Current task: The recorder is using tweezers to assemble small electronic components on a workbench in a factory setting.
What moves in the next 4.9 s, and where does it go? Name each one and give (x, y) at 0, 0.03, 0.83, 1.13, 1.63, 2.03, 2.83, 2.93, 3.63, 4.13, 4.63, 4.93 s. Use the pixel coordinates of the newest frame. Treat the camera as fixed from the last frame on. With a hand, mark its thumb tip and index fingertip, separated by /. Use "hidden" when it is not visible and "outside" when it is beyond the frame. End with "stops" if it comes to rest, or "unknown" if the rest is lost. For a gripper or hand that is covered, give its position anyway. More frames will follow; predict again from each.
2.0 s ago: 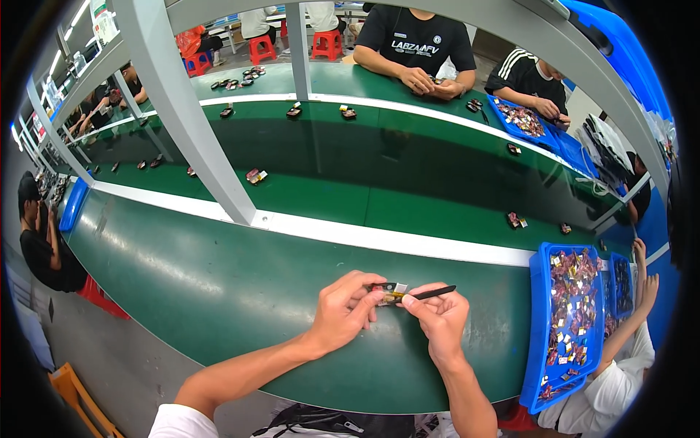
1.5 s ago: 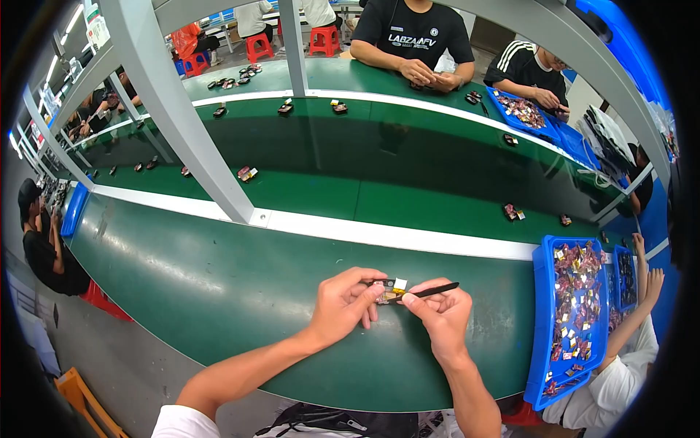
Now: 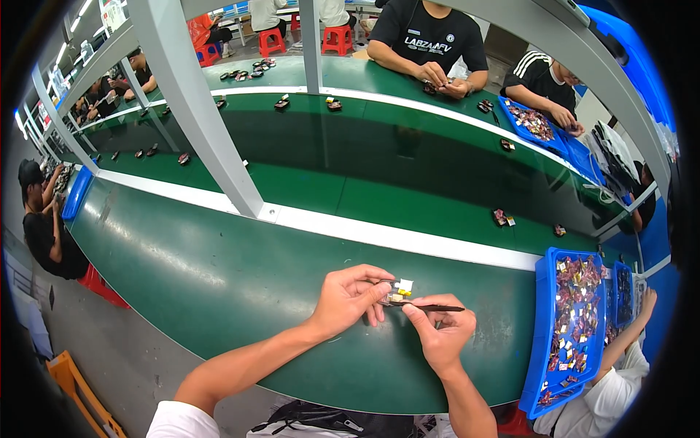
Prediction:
black tweezers: (431, 308) (431, 308) (423, 314) (417, 318) (416, 317) (424, 303) (455, 286) (461, 285) (461, 281) (444, 292) (435, 296) (434, 299)
small black electronic module with battery: (397, 292) (397, 292) (399, 292) (395, 295) (392, 296) (387, 215) (325, 182) stops
left hand: (386, 286)/(392, 279) (386, 285)/(392, 279) (388, 289)/(394, 280) (390, 294)/(394, 282) (387, 292)/(390, 283) (384, 214)/(381, 212) (367, 265)/(377, 239) (368, 276)/(384, 245) (369, 280)/(384, 252) (365, 280)/(381, 258) (367, 282)/(379, 264) (365, 283)/(378, 266)
right hand: (409, 304)/(417, 301) (408, 305)/(417, 301) (402, 310)/(409, 307) (399, 312)/(407, 311) (397, 312)/(402, 312) (410, 300)/(417, 297) (441, 286)/(447, 281) (450, 283)/(456, 278) (449, 279)/(454, 275) (430, 291)/(437, 286) (423, 295)/(431, 291) (421, 296)/(428, 292)

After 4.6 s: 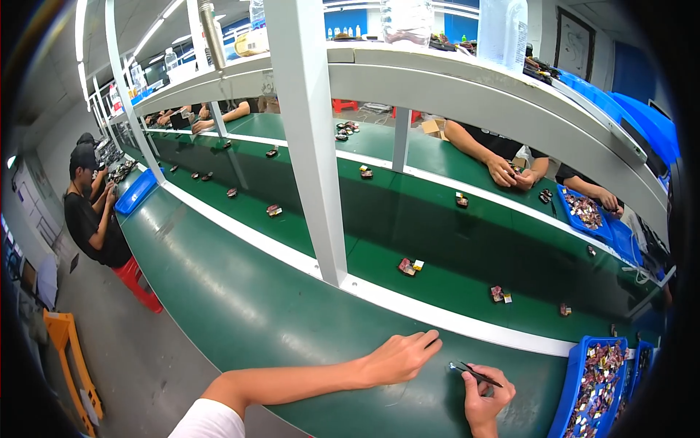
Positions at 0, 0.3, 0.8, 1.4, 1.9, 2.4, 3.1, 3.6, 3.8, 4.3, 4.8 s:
small black electronic module with battery: (500, 295) (500, 295) (500, 295) (481, 287) (470, 328) (461, 358) (469, 365) (472, 367) (473, 367) hidden hidden
left hand: (419, 356)/(435, 341) (419, 356)/(434, 343) (438, 318)/(442, 313) (465, 279)/(458, 273) (437, 311)/(437, 311) (445, 347)/(445, 346) (450, 355)/(452, 350) (449, 359)/(457, 351) (451, 360)/(458, 352) unknown

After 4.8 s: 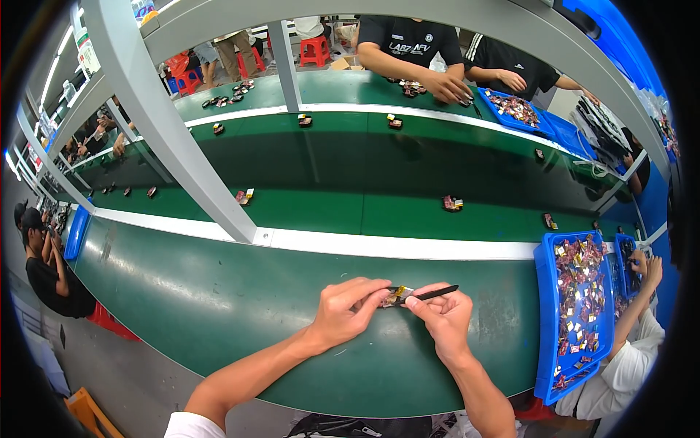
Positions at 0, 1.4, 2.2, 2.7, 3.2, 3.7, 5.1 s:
black tweezers: (429, 295) (427, 311) (420, 317) (417, 317) (418, 320) (418, 322) (410, 306)
small black electronic module with battery: hidden (397, 295) (395, 299) (398, 299) (401, 299) (401, 294) (282, 198)
small black electronic module with battery: (453, 204) (453, 204) (453, 204) (453, 204) (453, 204) (453, 204) (365, 197)
right hand: (411, 301)/(415, 294) (407, 308)/(414, 305) (401, 315)/(407, 312) (399, 315)/(407, 310) (400, 316)/(405, 315) (404, 314)/(404, 315) (401, 302)/(406, 301)

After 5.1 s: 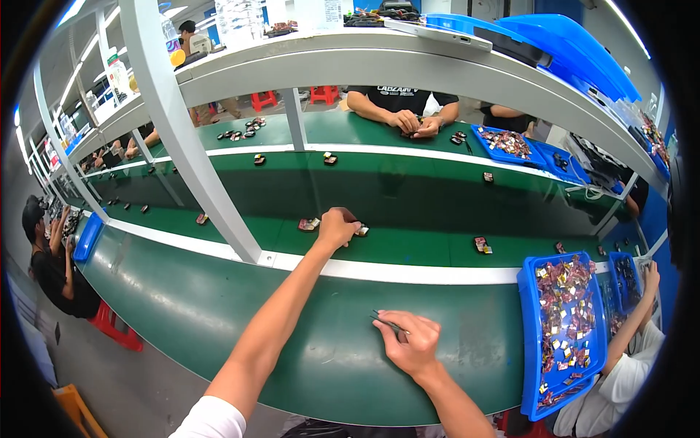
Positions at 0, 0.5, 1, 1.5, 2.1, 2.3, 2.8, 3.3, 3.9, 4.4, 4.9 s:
black tweezers: (389, 324) (413, 308) (413, 315) (412, 313) (416, 313) (416, 314) (411, 325) (407, 328) (403, 329) (400, 333) (400, 339)
small black electronic module with battery: (359, 230) (368, 293) (362, 296) (362, 296) (363, 299) (363, 302) (363, 302) (361, 303) (361, 302) (363, 302) (368, 303)
left hand: (358, 222)/(355, 223) (363, 286)/(362, 284) (369, 303)/(372, 297) (371, 306)/(374, 297) (372, 307)/(378, 301) (372, 306)/(379, 303) (371, 306)/(379, 304) (371, 307)/(379, 307) (369, 305)/(378, 305) (371, 306)/(379, 306) (377, 313)/(382, 307)
right hand: (382, 320)/(385, 319) (395, 311)/(402, 306) (395, 316)/(402, 312) (397, 315)/(402, 310) (398, 315)/(403, 310) (397, 317)/(403, 314) (390, 322)/(395, 319) (387, 325)/(394, 323) (386, 327)/(392, 321) (384, 329)/(388, 327) (384, 330)/(385, 332)

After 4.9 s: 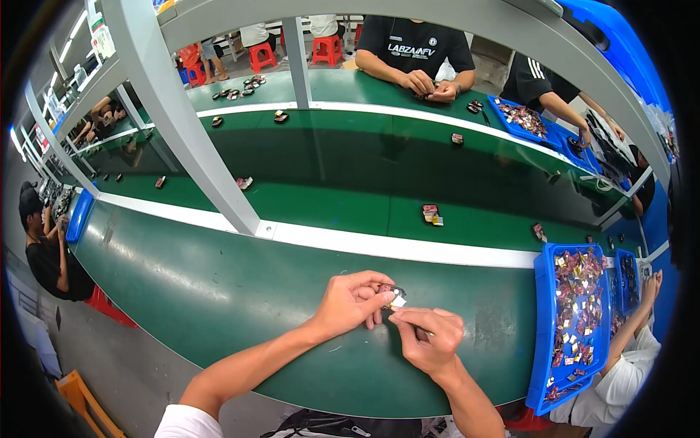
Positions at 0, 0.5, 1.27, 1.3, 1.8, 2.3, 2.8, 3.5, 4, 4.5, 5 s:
black tweezers: (415, 325) (414, 322) (413, 314) (414, 313) (398, 317) (394, 318) (393, 318) (396, 315) (412, 308) (431, 300) (426, 299)
small black electronic module with battery: (395, 298) (394, 297) (386, 276) (381, 260) (313, 194) stops
small black electronic module with battery: (432, 216) (432, 216) (432, 216) (432, 216) (432, 216) (407, 217) (419, 225) (395, 286) stops
left hand: (389, 294)/(393, 286) (387, 289)/(391, 282) (378, 261)/(379, 257) (372, 248)/(373, 244) (364, 182)/(362, 175) (382, 202)/(382, 199) (385, 211)/(381, 209) (369, 268)/(373, 264) (373, 276)/(377, 270) (382, 287)/(385, 280) (381, 285)/(384, 278)
right hand: (397, 315)/(399, 318) (398, 313)/(398, 314) (402, 307)/(403, 306) (403, 305)/(406, 304) (389, 309)/(393, 309) (385, 312)/(390, 310) (384, 313)/(389, 311) (385, 314)/(391, 311) (395, 309)/(402, 304) (409, 300)/(415, 296) (408, 299)/(416, 295)

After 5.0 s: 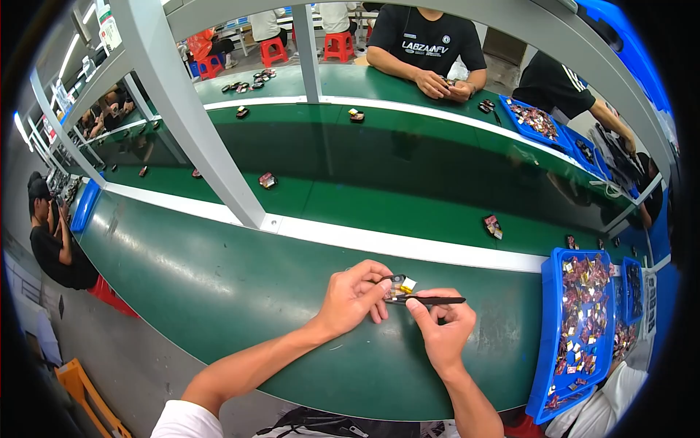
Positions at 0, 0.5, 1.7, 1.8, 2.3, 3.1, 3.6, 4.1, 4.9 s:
black tweezers: (431, 300) (434, 297) (430, 311) (430, 310) (431, 311) (430, 311) (424, 315) (423, 320) (421, 304)
small black electronic module with battery: (399, 289) (403, 290) (399, 295) (400, 296) (401, 293) (403, 292) (401, 293) (404, 294) (356, 205)
left hand: (386, 284)/(389, 277) (391, 288)/(394, 278) (390, 287)/(401, 283) (390, 288)/(401, 283) (390, 286)/(402, 278) (389, 284)/(399, 280) (389, 285)/(400, 281) (393, 293)/(401, 282) (343, 199)/(345, 196)
right hand: (413, 300)/(421, 296) (415, 298)/(421, 292) (408, 306)/(416, 303) (407, 306)/(415, 303) (408, 306)/(416, 304) (409, 306)/(418, 302) (404, 309)/(413, 306) (404, 312)/(408, 311) (410, 298)/(416, 298)

